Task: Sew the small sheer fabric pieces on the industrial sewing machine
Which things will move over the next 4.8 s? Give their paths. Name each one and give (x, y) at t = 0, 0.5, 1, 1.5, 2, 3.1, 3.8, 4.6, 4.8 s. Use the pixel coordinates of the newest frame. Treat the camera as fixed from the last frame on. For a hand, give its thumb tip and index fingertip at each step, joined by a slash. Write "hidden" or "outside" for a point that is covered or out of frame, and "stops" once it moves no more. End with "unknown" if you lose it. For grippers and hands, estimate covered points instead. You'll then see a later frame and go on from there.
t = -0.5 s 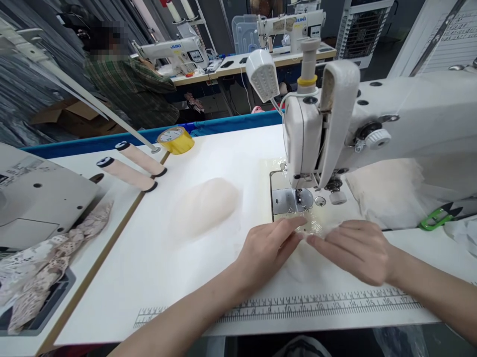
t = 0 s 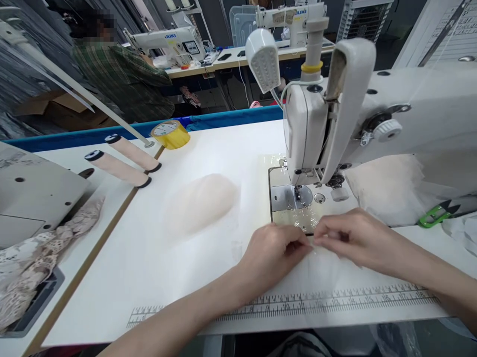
small sheer fabric piece: (312, 250) (308, 227) (310, 214) (305, 212) (304, 210) (303, 206) (308, 210) (304, 208) (302, 208)
left hand: (308, 247)/(306, 256) (304, 239)/(313, 229) (303, 232)/(310, 218) (302, 230)/(307, 215) (302, 225)/(305, 210) (301, 223)/(304, 207) (297, 202)/(303, 210) (304, 238)/(306, 216) (304, 234)/(306, 213)
right hand: (317, 242)/(318, 252) (311, 211)/(307, 215) (324, 200)/(324, 191) (312, 215)/(306, 202) (312, 210)/(306, 196) (323, 208)/(305, 202) (313, 212)/(313, 209) (318, 218)/(308, 219) (317, 215)/(308, 217)

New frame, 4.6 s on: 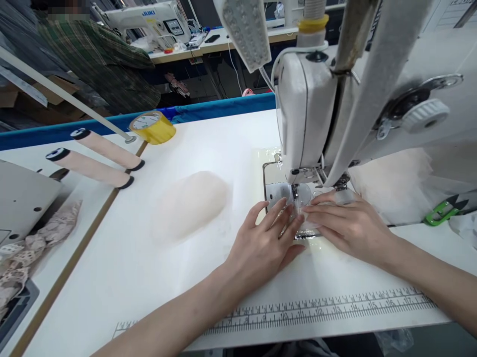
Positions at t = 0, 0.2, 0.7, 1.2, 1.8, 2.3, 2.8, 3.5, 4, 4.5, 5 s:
left hand: (302, 242)/(304, 218) (303, 238)/(304, 214) (303, 228)/(302, 202) (300, 226)/(301, 210) (300, 223)/(300, 206) (299, 222)/(299, 206) (305, 237)/(300, 215) (299, 226)/(301, 205) (300, 228)/(301, 207) (300, 227)/(300, 206) (293, 219)/(299, 209)
right hand: (317, 220)/(307, 221) (317, 217)/(307, 218) (316, 205)/(304, 202) (308, 217)/(303, 204) (308, 211)/(303, 199) (312, 205)/(307, 196) (337, 201)/(320, 210) (320, 219)/(300, 220) (329, 214)/(304, 213) (323, 214)/(303, 209) (312, 207)/(302, 209)

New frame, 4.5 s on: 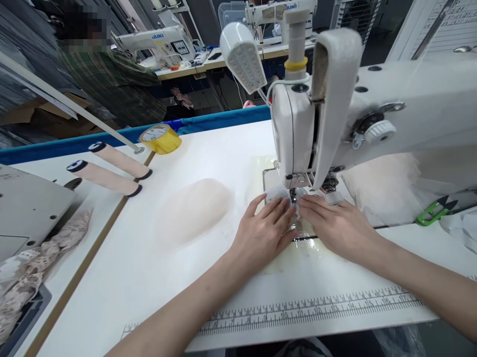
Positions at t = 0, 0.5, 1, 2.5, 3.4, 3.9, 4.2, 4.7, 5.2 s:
left hand: (298, 229)/(298, 209) (291, 221)/(297, 212) (298, 209)/(295, 210) (290, 228)/(296, 210) (290, 227)/(296, 209) (291, 228)/(296, 213) (292, 227)/(297, 212) (294, 225)/(295, 206) (294, 232)/(295, 213)
right hand: (320, 216)/(301, 212) (309, 209)/(300, 212) (305, 208)/(302, 208) (319, 221)/(299, 223) (315, 221)/(300, 223) (318, 222)/(301, 222) (317, 221)/(300, 220) (320, 215)/(301, 212) (325, 212)/(299, 206)

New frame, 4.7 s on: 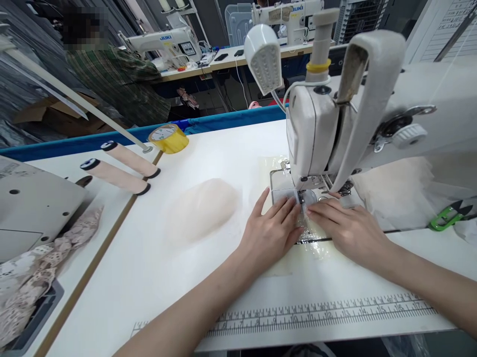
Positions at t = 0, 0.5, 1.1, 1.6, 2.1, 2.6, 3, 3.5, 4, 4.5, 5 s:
small sheer fabric piece: (304, 208) (303, 207) (302, 204) (300, 200) (298, 232) (299, 231) (314, 248) (315, 239) (310, 247) (302, 237) (302, 235)
left hand: (303, 226)/(304, 207) (304, 234)/(305, 215) (303, 224)/(301, 205) (284, 210)/(289, 203) (286, 212)/(288, 231) (283, 206)/(293, 219) (335, 309)/(365, 303) (312, 238)/(314, 235) (314, 257)/(312, 209) (310, 243)/(308, 215) (295, 219)/(297, 211)
right hand: (330, 216)/(310, 214) (335, 214)/(308, 207) (334, 212)/(308, 207) (335, 211)/(310, 205) (318, 252)/(309, 245) (319, 247)/(307, 241) (325, 221)/(306, 228) (320, 235)/(299, 213) (325, 253)/(303, 203) (321, 246)/(306, 217) (322, 250)/(310, 223)

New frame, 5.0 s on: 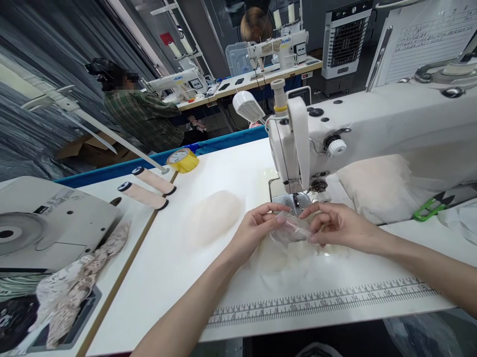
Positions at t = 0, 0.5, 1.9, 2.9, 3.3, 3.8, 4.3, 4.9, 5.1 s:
small sheer fabric piece: (294, 231) (296, 230) (307, 242) (308, 244) (309, 244) (309, 243) (303, 232) (295, 237) (296, 238)
left hand: (286, 217)/(289, 211) (286, 220)/(288, 208) (310, 265)/(312, 261) (306, 268)/(316, 242) (307, 266)/(310, 259) (308, 267)/(306, 262) (295, 243)/(299, 241) (282, 220)/(284, 231) (286, 220)/(285, 231)
right hand: (309, 241)/(301, 221) (311, 228)/(305, 213) (312, 223)/(309, 215) (311, 221)/(311, 213) (311, 219)/(312, 212) (312, 221)/(314, 211) (313, 221)/(312, 209) (309, 225)/(303, 215) (307, 229)/(298, 224)

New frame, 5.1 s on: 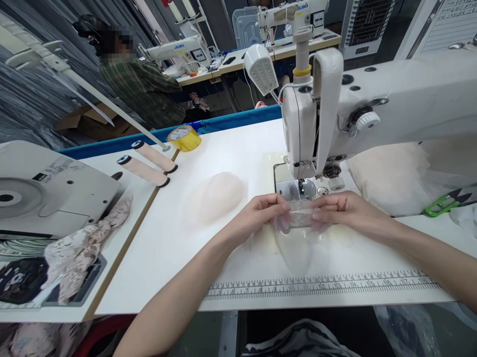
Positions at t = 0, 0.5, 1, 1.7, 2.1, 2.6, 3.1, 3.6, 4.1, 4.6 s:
small sheer fabric piece: (300, 223) (294, 224) (290, 227) (292, 232) (289, 226) (297, 224) (297, 253) (291, 242) (292, 246) (291, 239)
green thread snips: (444, 203) (444, 203) (444, 203) (444, 203) (444, 203) (444, 203) (444, 203) (431, 206) (434, 239) (433, 241)
left hand: (291, 204)/(289, 216) (293, 203)/(286, 216) (289, 201)/(280, 214) (286, 220)/(279, 219) (283, 211)/(275, 210) (285, 223)/(280, 211) (303, 247)/(304, 242) (305, 239)/(297, 241) (305, 243)/(302, 244) (305, 237)/(297, 229)
right hand: (313, 215)/(302, 210) (310, 225)/(300, 231) (309, 235)/(299, 238) (309, 234)/(299, 238) (310, 231)/(304, 238) (314, 214)/(311, 217) (302, 233)/(306, 231) (442, 209)/(427, 201) (446, 263)/(443, 245) (436, 257)/(416, 231)

